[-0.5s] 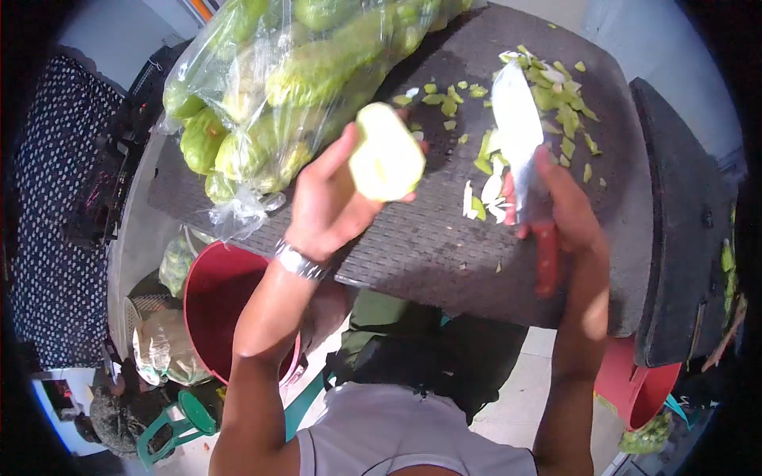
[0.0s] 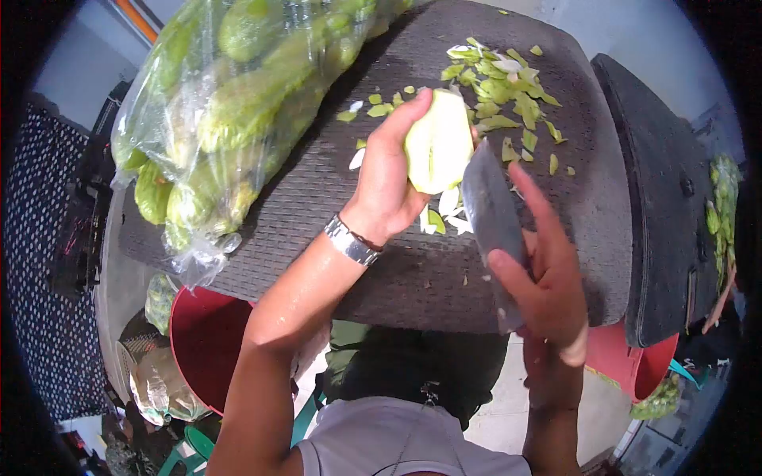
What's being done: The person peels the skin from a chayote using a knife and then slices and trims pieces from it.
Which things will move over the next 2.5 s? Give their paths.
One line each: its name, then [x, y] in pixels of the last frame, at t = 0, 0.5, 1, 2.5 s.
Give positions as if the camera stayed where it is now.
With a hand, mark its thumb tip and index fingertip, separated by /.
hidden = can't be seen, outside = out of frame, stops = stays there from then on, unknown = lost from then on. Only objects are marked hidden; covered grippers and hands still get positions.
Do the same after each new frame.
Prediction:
peeled chayote half: [438, 142] [437, 157] [446, 175] [431, 154]
large knife with red-brown handle: [501, 238] [473, 246] [473, 255] [474, 206]
left hand: [419, 89]/[460, 107] [432, 112]/[465, 137] [450, 128]/[471, 161] [400, 110]/[438, 120]
right hand: [501, 260]/[517, 173] [462, 262]/[473, 195] [466, 270]/[472, 200] [474, 219]/[483, 161]

